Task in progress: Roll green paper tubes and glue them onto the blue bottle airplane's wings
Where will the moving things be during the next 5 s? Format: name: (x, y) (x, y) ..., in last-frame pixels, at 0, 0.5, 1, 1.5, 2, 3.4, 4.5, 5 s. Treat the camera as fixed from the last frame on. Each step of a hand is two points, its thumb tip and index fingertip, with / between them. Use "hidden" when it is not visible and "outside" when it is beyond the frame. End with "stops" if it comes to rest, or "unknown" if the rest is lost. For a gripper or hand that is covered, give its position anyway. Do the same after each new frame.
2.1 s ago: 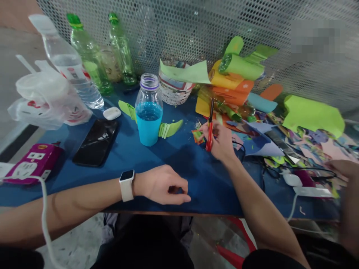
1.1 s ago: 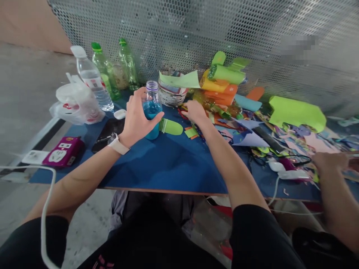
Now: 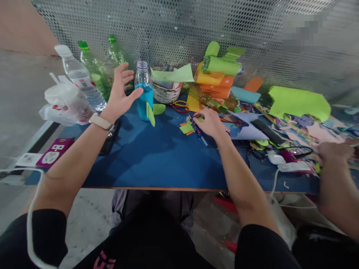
red and yellow scissors: (179, 105) (179, 105) (179, 105) (179, 105) (179, 105) hidden (195, 94) (174, 127)
large light green paper sheet: (173, 75) (173, 75) (173, 75) (173, 75) (173, 75) (167, 109) (170, 139) (149, 193)
left hand: (144, 91)/(131, 69) (159, 146)/(164, 144) (166, 159)/(173, 158) (167, 157)/(174, 157) (168, 157)/(172, 158) (140, 108)/(143, 120) (154, 130)/(148, 138) (150, 148)/(141, 140)
right hand: (194, 119)/(193, 119) (188, 131)/(193, 115) (191, 131)/(196, 117) (189, 131)/(194, 114) (193, 116)/(193, 113) (208, 94)/(200, 105) (189, 100)/(194, 98) (160, 146)/(173, 136)

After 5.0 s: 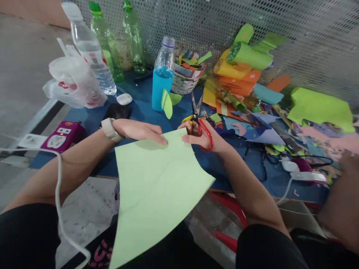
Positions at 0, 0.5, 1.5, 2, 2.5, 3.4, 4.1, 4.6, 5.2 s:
red and yellow scissors: (197, 123) (244, 119) (221, 120) (189, 140) (184, 139) (182, 140) (181, 137) stops
large light green paper sheet: (156, 187) (183, 93) (185, 74) (154, 50) (180, 65) (188, 73) (166, 69) (168, 71) (160, 79)
right hand: (179, 142)/(192, 132) (219, 110)/(228, 118) (207, 116)/(205, 118) (174, 138)/(181, 140) (170, 139)/(180, 144) (173, 136)/(177, 146) stops

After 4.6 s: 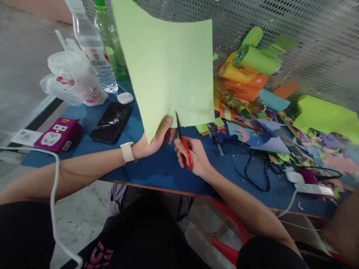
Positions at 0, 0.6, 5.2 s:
red and yellow scissors: (182, 140) (183, 139) (202, 138)
large light green paper sheet: (171, 71) (163, 78) (169, 73)
left hand: (172, 115)/(169, 143) (176, 116)/(169, 145) (153, 113)/(147, 114)
right hand: (172, 139)/(177, 151) (171, 139)/(177, 149) (192, 144)/(198, 150)

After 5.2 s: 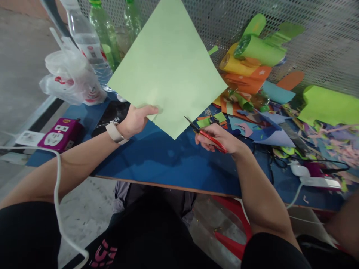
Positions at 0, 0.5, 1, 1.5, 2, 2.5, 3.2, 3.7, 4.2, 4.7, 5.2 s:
red and yellow scissors: (203, 134) (201, 132) (200, 131) (200, 131) (197, 131) (196, 131) (195, 132) (194, 133) (191, 133) stops
large light green paper sheet: (168, 69) (169, 69) (169, 69) (176, 69) (176, 72) (177, 79) (179, 83) (182, 83) (183, 84) (178, 85) (175, 83)
right hand: (193, 140)/(200, 146) (191, 140)/(201, 145) (191, 138)/(201, 144) (190, 136)/(200, 144) (187, 134)/(199, 143) (186, 135)/(198, 143) (185, 136)/(196, 144) (184, 137)/(194, 145) (180, 136)/(191, 145) (181, 135)/(190, 145) (185, 136)/(191, 150)

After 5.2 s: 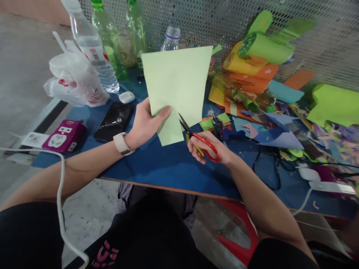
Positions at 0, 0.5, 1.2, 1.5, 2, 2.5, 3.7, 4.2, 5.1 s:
red and yellow scissors: (193, 137) (199, 138) (200, 137) (200, 136) (200, 138) (254, 115) hidden (228, 38) (205, 65)
large light green paper sheet: (177, 84) (196, 86) (203, 91) (201, 89) (201, 88) (201, 87) hidden (204, 34) (199, 52)
small light green paper piece: hidden (166, 134) (167, 135) (167, 135) (167, 133) (166, 132) (169, 147) (169, 156) (174, 150)
left hand: (174, 108)/(168, 103) (178, 112)/(172, 109) (181, 114)/(175, 112) (180, 114)/(176, 113) (178, 111)/(173, 111) (176, 109)/(174, 110) (185, 135)/(181, 137) (185, 145)/(184, 147) (187, 134)/(166, 141)
right hand: (187, 139)/(193, 152) (194, 139)/(198, 155) (192, 140)/(199, 152) (192, 139)/(198, 152) (193, 145)/(200, 152) (217, 115)/(235, 116) unknown

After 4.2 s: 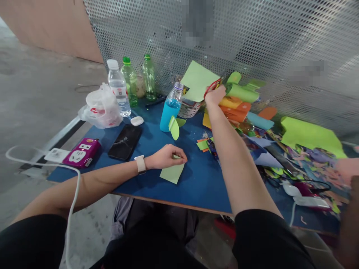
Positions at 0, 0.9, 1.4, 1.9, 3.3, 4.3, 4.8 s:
red and yellow scissors: (214, 85) (199, 100) stops
large light green paper sheet: (197, 81) (194, 92) stops
small light green paper piece: (173, 171) (179, 165) (185, 156) (183, 158) (182, 161) stops
left hand: (186, 161)/(186, 163) (189, 152)/(171, 157) (188, 148)/(176, 155) (187, 142)/(174, 156) (185, 149)/(181, 153) stops
right hand: (206, 84)/(207, 85) (190, 122)/(194, 125) (187, 148)/(190, 148) (186, 149)/(186, 149) (184, 149)/(182, 148) stops

